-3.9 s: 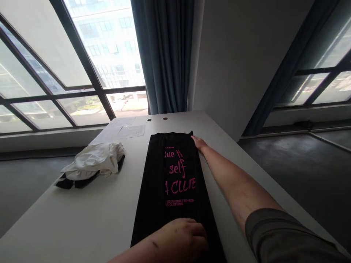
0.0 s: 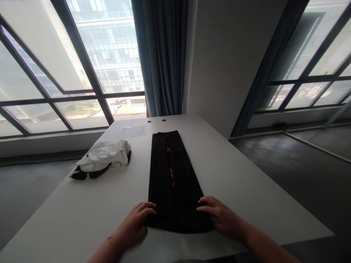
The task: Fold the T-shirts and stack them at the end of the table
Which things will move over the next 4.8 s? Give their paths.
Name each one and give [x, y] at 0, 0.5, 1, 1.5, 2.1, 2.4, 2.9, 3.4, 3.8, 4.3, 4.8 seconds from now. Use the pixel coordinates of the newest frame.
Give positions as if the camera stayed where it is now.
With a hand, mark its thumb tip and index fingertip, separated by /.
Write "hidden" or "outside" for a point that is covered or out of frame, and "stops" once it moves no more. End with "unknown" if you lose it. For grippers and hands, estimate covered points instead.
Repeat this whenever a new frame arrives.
black T-shirt with pink print: [173, 175] [172, 177] [174, 179] [173, 168] [173, 168] [173, 168] [173, 167] [173, 169] [174, 185] stops
left hand: [139, 227]/[155, 215] [149, 231]/[162, 215] [151, 220]/[161, 215] [155, 174]/[155, 173] [152, 174]/[151, 174] [151, 178]/[150, 177] [149, 202]/[150, 195] [150, 198]/[152, 198] [149, 220]/[151, 222] [153, 194]/[153, 189] [153, 180]/[155, 173]
right hand: [210, 219]/[197, 212] [203, 212]/[194, 209] [209, 204]/[210, 212] [193, 170]/[193, 172] [194, 170]/[195, 170] [196, 172]/[193, 169] [203, 194]/[200, 189] [203, 191]/[200, 189] [207, 210]/[205, 211] [197, 194]/[194, 191] [193, 173]/[191, 169]

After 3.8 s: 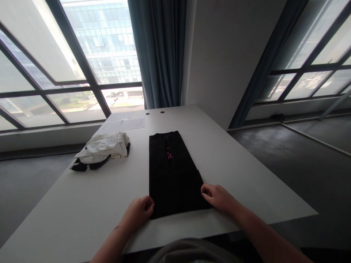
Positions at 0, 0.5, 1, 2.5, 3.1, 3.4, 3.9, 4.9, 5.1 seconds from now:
black T-shirt with pink print: [173, 174] [174, 176] [174, 175] [174, 174] [176, 182] [176, 181] [177, 184] [177, 182] [175, 182]
left hand: [150, 206]/[152, 208] [153, 183]/[153, 178] [152, 170]/[154, 163] [152, 140]/[152, 135] [150, 167]/[154, 164] [148, 170]/[154, 168] [167, 160]/[167, 151] [149, 183]/[152, 172] [152, 206]/[157, 190]
right hand: [204, 195]/[203, 197] [195, 182]/[192, 180] [191, 163]/[189, 159] [182, 137]/[181, 134] [191, 159]/[186, 155] [194, 159]/[188, 161] [175, 158]/[173, 150] [198, 170]/[191, 162] [199, 190]/[191, 181]

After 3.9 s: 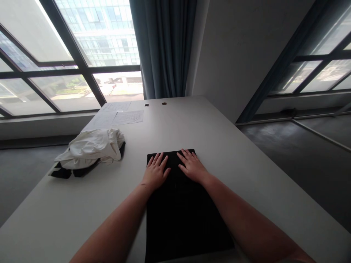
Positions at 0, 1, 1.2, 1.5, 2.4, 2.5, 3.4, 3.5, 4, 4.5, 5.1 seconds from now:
black T-shirt with pink print: [181, 200] [182, 203] [180, 203] [180, 203] [177, 189] [177, 186] [180, 201] [180, 200] [180, 203] [178, 185] [180, 177]
left hand: [169, 168]/[169, 156] [146, 202]/[150, 186] [149, 236]/[155, 213] [149, 259]/[162, 227] [148, 209]/[152, 203] [145, 202]/[148, 195] [140, 245]/[161, 238] [140, 247]/[164, 236] [143, 247]/[157, 241] [146, 171]/[148, 168] [163, 167]/[160, 159]
right hand: [179, 165]/[176, 154] [210, 187]/[202, 177] [212, 218]/[202, 206] [221, 247]/[203, 236] [222, 206]/[217, 194] [222, 199]/[217, 189] [228, 238]/[209, 219] [226, 233]/[208, 215] [227, 239]/[212, 225] [207, 164]/[203, 170] [196, 162]/[199, 154]

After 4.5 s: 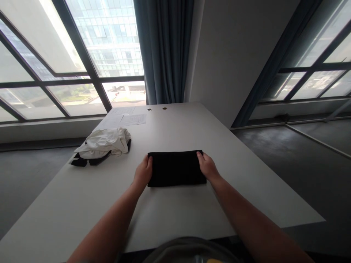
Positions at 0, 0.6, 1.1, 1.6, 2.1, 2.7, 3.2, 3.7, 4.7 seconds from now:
left hand: [150, 157]/[152, 156] [164, 156]/[161, 151] [168, 158]/[166, 151] [165, 157]/[162, 152] [165, 157]/[161, 151] [165, 157]/[162, 151] [165, 158]/[163, 151] [172, 165]/[173, 172] [164, 158]/[165, 159]
right hand: [197, 151]/[195, 157] [190, 153]/[193, 147] [179, 158]/[181, 150] [183, 155]/[185, 150] stops

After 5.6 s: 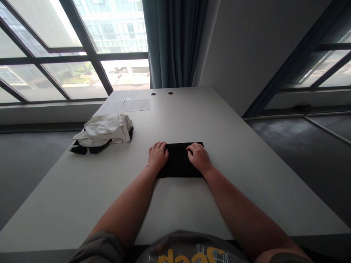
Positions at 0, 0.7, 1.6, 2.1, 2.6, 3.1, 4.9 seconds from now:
left hand: [166, 150]/[168, 144] [168, 151]/[168, 144] [158, 145]/[159, 141] [175, 169]/[177, 156] [165, 165]/[167, 154] [161, 161]/[161, 150] [158, 158]/[156, 148]
right hand: [190, 151]/[186, 150] [188, 151]/[187, 144] [196, 147]/[199, 140] [183, 165]/[182, 153] [184, 162]/[183, 151] [199, 152]/[197, 147] unknown

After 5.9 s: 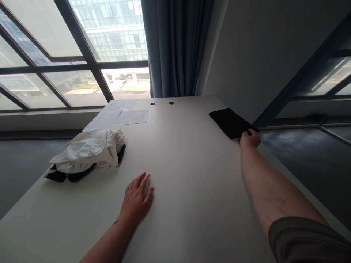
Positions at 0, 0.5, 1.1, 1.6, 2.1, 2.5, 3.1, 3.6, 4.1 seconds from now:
left hand: [149, 188]/[149, 175] [148, 187]/[150, 178] [117, 161]/[115, 153] [109, 159]/[96, 152] [109, 155]/[103, 151] [108, 153]/[102, 148] [110, 154]/[101, 146] stops

